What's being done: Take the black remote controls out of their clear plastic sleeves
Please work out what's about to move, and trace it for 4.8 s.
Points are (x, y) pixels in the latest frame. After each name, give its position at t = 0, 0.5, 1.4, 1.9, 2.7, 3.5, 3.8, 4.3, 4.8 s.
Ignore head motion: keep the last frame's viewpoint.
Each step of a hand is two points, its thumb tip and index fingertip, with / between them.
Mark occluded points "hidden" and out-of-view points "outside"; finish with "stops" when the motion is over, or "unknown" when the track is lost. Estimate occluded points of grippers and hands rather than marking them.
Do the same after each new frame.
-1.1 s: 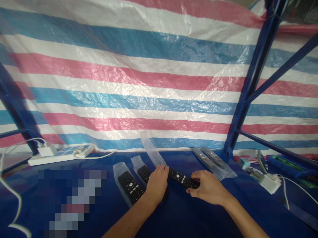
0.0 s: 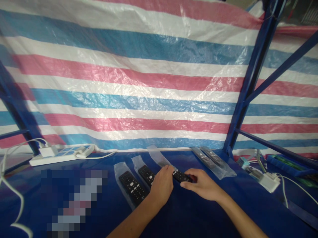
black remote control: (178, 175) (175, 172) (172, 172) (195, 158) (195, 161) stops
clear plastic sleeve: (161, 160) (165, 165) (170, 170) (194, 158) (196, 163) stops
black remote control: (148, 176) (148, 176) (148, 176) (148, 176) (154, 179) (171, 173) (167, 179) (167, 182) (182, 181)
clear plastic sleeve: (142, 171) (142, 171) (142, 171) (142, 171) (142, 171) (148, 169) (145, 166) (148, 165) (150, 164)
left hand: (168, 171)/(174, 175) (172, 173)/(176, 180) (185, 221)/(187, 222) (187, 220)/(187, 224) (159, 199)/(161, 195) (154, 189)/(160, 192) (154, 191)/(159, 193) (150, 187)/(155, 184) (151, 176)/(152, 183)
right hand: (181, 183)/(185, 184) (182, 183)/(191, 187) (176, 180)/(183, 181) (197, 162)/(204, 164) (164, 190)/(169, 191) (179, 184)/(184, 183) (176, 192)/(182, 190) (177, 196)/(181, 194) (194, 193)/(203, 194)

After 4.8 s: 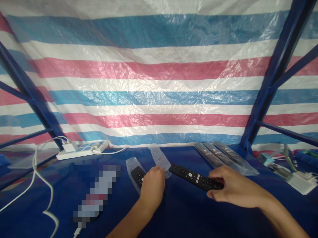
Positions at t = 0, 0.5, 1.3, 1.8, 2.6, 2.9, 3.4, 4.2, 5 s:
black remote control: (195, 178) (188, 185) (176, 178) (172, 174) (200, 156) (200, 160) stops
clear plastic sleeve: (160, 160) (156, 163) (164, 167) (173, 176) (200, 156) (202, 161) stops
black remote control: (140, 177) (140, 177) (140, 177) (140, 177) (140, 177) (140, 177) (142, 184) (163, 174) (166, 193)
clear plastic sleeve: (135, 174) (135, 174) (135, 174) (135, 174) (135, 174) (135, 174) (132, 184) (139, 177) (139, 167)
left hand: (161, 171)/(163, 178) (165, 175)/(170, 178) (178, 180)/(181, 188) (193, 210)/(196, 202) (194, 216)/(189, 217) (147, 196)/(150, 200) (146, 205)/(149, 197) (149, 198)/(153, 198) (145, 180)/(149, 186)
right hand: (209, 192)/(219, 194) (198, 197)/(207, 198) (185, 190)/(193, 192) (194, 179)/(190, 177) (204, 159)/(210, 159) (166, 182)/(173, 183) (159, 191)/(165, 189) (177, 184)/(182, 184) (192, 203)/(200, 201)

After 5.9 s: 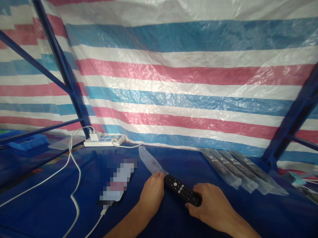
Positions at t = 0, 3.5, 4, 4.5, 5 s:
black remote control: (183, 191) (206, 162) (205, 160) (196, 164) (177, 179)
clear plastic sleeve: (152, 163) (207, 164) (206, 161) (196, 164) (178, 181)
right hand: (190, 203)/(197, 204) (195, 177)/(195, 177) (210, 167)/(214, 167) (200, 177)/(199, 182) (183, 184)/(188, 198)

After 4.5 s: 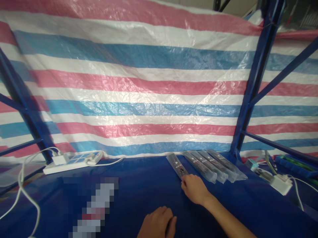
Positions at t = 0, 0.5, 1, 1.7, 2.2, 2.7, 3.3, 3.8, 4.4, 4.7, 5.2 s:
black remote control: (199, 165) (199, 165) (199, 165) (199, 165) (199, 165) (199, 165) (199, 165) (199, 165) (199, 165) (194, 164) (177, 174)
clear plastic sleeve: (201, 167) (201, 167) (201, 167) (201, 167) (201, 167) (201, 167) (201, 167) (201, 167) (201, 167) (194, 164) (177, 174)
black remote control: (179, 169) (162, 189) (164, 188) (165, 188) (164, 187) (165, 183) (168, 189) (176, 167) (142, 206) (147, 207) (147, 207)
clear plastic sleeve: (179, 169) (162, 191) (165, 190) (165, 189) (165, 187) (164, 177) (149, 167) (142, 176) (137, 202) (137, 200) (138, 204)
left hand: (169, 215)/(171, 223) (145, 169)/(146, 171) (144, 167)/(147, 168) (147, 164)/(150, 166) (147, 158)/(149, 161) (152, 145)/(153, 149) (143, 133)/(145, 136) (130, 140)/(127, 143) (130, 170)/(133, 173) (130, 164)/(131, 167) (156, 167)/(156, 166)
right hand: (184, 181)/(183, 185) (167, 193)/(173, 206) (174, 185)/(181, 196) (177, 182)/(184, 194) (178, 181)/(184, 194) (174, 185)/(182, 192) (176, 202)/(180, 202) (182, 180)/(189, 185) (152, 218)/(163, 212) (201, 171)/(205, 171) (186, 188)/(188, 198)

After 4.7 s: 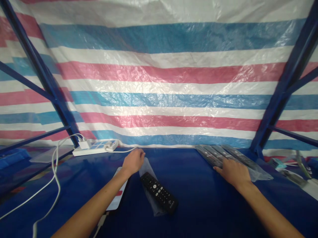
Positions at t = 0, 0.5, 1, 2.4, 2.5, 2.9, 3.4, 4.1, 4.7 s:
black remote control: (210, 157) (193, 166) (186, 173) (189, 169) (189, 170) (187, 169) (204, 152) (174, 179) (178, 182)
clear plastic sleeve: (211, 158) (193, 166) (189, 175) (191, 161) (191, 161) (190, 147) (183, 164) (167, 173) (170, 179)
left hand: (144, 153)/(144, 156) (168, 158)/(168, 157) (169, 155)/(171, 157) (176, 129)/(175, 132) (175, 128)/(174, 131) (172, 116)/(171, 120) (159, 136)/(159, 142) (157, 153)/(158, 156) (161, 151)/(161, 154)
right hand: (216, 165)/(220, 166) (199, 181)/(202, 190) (194, 172)/(203, 184) (193, 189)/(200, 187) (193, 190)/(200, 187) (191, 185)/(196, 184) (204, 168)/(209, 172) (182, 185)/(188, 186) (223, 168)/(222, 172)

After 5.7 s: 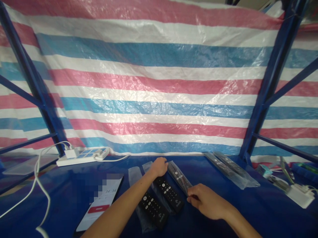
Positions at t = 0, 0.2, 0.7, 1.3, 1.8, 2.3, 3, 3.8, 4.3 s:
black remote control: (181, 180) (181, 181) (183, 182) (188, 175) (181, 166) (179, 167) (206, 150) (181, 171) (176, 181)
clear plastic sleeve: (181, 180) (183, 182) (185, 184) (191, 176) (185, 162) (186, 151) (183, 159) (175, 178) (169, 174)
left hand: (167, 163)/(167, 164) (167, 163)/(168, 167) (168, 162)/(167, 165) (175, 146)/(175, 150) (180, 134)/(178, 140) (184, 122)/(182, 127) (159, 135)/(159, 140) (159, 156)/(161, 157) (159, 153)/(159, 156)
right hand: (190, 198)/(195, 208) (187, 193)/(196, 203) (190, 183)/(198, 192) (196, 170)/(204, 183) (190, 188)/(194, 183) (180, 184)/(183, 177) (204, 163)/(210, 169) (188, 183)/(194, 188) (196, 174)/(203, 173)

